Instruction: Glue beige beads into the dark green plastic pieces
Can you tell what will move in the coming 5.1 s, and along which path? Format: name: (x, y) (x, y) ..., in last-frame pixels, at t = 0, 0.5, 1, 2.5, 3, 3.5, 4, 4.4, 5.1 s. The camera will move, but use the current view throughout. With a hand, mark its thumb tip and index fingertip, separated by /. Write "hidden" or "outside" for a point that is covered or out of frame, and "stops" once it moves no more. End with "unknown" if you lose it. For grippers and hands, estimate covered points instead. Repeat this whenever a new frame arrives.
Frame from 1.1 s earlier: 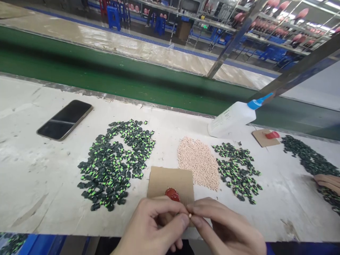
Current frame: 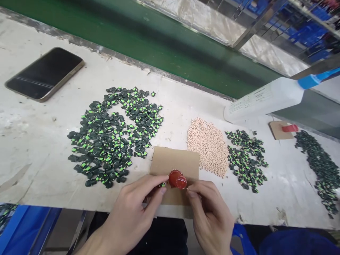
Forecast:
dark green plastic piece: (163, 185) (162, 185) (188, 206) hidden hidden hidden hidden hidden hidden
beige bead: (187, 188) (185, 188) (216, 210) hidden hidden hidden hidden hidden hidden
dark green plastic piece: hidden hidden hidden hidden hidden (143, 150) (187, 185) (225, 204) hidden
beige bead: hidden hidden hidden hidden hidden hidden hidden (228, 204) (214, 208)
left hand: (147, 185)/(160, 181) (147, 185)/(156, 185) (168, 203)/(177, 200) (159, 184)/(156, 175) (126, 141)/(123, 147) (122, 149)/(129, 147) (170, 181)/(178, 185) (201, 195)/(209, 203) (182, 200)/(191, 213)
right hand: (178, 188)/(173, 192) (175, 187)/(171, 190) (201, 206)/(200, 211) unknown

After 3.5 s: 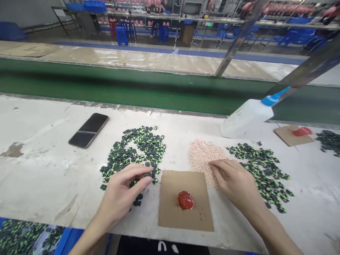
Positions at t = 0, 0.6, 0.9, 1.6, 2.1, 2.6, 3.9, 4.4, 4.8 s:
dark green plastic piece: (150, 174) (184, 199) (220, 215) hidden hidden hidden (205, 232) (205, 230) hidden
beige bead: hidden hidden (223, 215) (214, 221) (201, 208) (199, 209) (210, 233) (209, 230) hidden
left hand: (134, 174)/(140, 172) (172, 197)/(176, 199) (198, 208)/(208, 216) (187, 216)/(197, 228) (157, 203)/(163, 204) (156, 203)/(165, 202) (190, 230)/(195, 227) (201, 225)/(190, 234) (118, 177)/(121, 166)
right hand: (200, 166)/(195, 167) (218, 180)/(210, 182) (206, 208)/(211, 210) (198, 220)/(199, 225) (192, 211)/(187, 213) (192, 215)/(184, 213) (199, 229)/(198, 237) unknown

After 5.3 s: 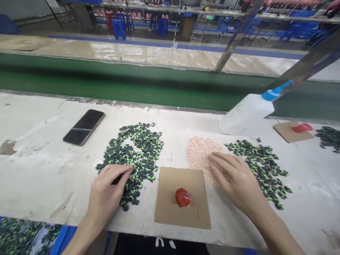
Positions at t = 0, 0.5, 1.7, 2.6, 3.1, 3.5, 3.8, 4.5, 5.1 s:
dark green plastic piece: hidden hidden hidden (186, 203) hidden hidden hidden (199, 228) (200, 229)
beige bead: hidden hidden (203, 206) (203, 210) (195, 204) (194, 205) (202, 207) (209, 230) (204, 231)
left hand: (114, 169)/(119, 170) (117, 161)/(116, 160) (176, 203)/(191, 204) (169, 204)/(178, 204) (156, 197)/(166, 198) (155, 197)/(164, 197) (157, 202)/(167, 202) (187, 226)/(183, 222) (186, 221)/(185, 227)
right hand: (199, 164)/(193, 159) (195, 159)/(188, 162) (188, 206)/(192, 207) (192, 208)/(189, 215) (188, 205)/(182, 209) (186, 204)/(179, 206) (192, 208)/(188, 212) (191, 226)/(193, 230) (189, 228)/(187, 236)

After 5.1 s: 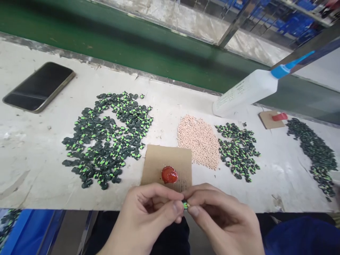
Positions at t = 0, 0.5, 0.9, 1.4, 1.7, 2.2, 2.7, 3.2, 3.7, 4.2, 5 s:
dark green plastic piece: (185, 205) (188, 202) (229, 169) hidden hidden hidden hidden hidden hidden hidden hidden
beige bead: hidden hidden hidden hidden hidden (220, 164) (212, 178) (201, 197) (191, 195) (190, 187) (179, 181)
left hand: (173, 198)/(170, 203) (177, 195)/(169, 206) (125, 161)/(132, 151) (118, 145)/(131, 148) (122, 140)/(131, 145) (148, 162)/(159, 167) (175, 187)/(189, 194) (171, 188)/(186, 198) (159, 190)/(175, 196) (147, 185)/(159, 182) (142, 175)/(149, 176)
right hand: (174, 203)/(172, 213) (172, 204)/(170, 194) (214, 170)/(214, 168) (203, 149)/(199, 145) (188, 144)/(179, 144) (203, 159)/(199, 161) (185, 186)/(191, 187) (190, 187)/(194, 188) (175, 189)/(174, 196) (179, 186)/(176, 191) (171, 182)/(165, 185)

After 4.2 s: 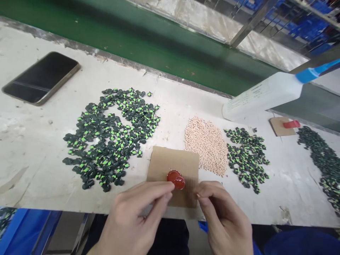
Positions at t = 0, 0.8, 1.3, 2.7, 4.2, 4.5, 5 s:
dark green plastic piece: hidden hidden (183, 199) (211, 178) hidden hidden hidden
beige bead: (198, 196) (185, 188) (210, 203) hidden hidden hidden hidden
beige bead: hidden hidden hidden hidden (226, 152) (236, 189) (225, 188)
left hand: (152, 190)/(166, 188) (147, 179)/(155, 181) (161, 197)/(175, 199) (163, 162)/(161, 155) (139, 99)/(142, 104) (193, 174)/(202, 184) (178, 188)/(202, 188)
right hand: (186, 193)/(183, 199) (176, 187)/(171, 191) (198, 197)/(196, 207) (199, 181)/(195, 177) (207, 148)/(202, 148) (218, 181)/(216, 181) (206, 188)/(207, 185)

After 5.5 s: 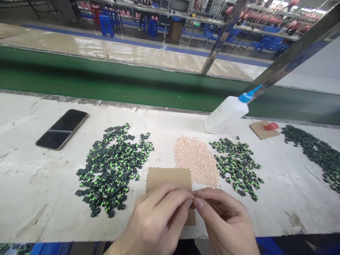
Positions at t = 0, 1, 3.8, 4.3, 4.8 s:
beige bead: (193, 197) (186, 206) hidden hidden hidden
left hand: (166, 196)/(179, 203) (141, 201)/(151, 202) (116, 127)/(115, 120) (114, 131)/(112, 128) (112, 131)/(109, 132)
right hand: (178, 199)/(181, 196) (181, 207)/(173, 210) (221, 170)/(220, 171) (182, 160)/(174, 160) (184, 159)/(173, 158)

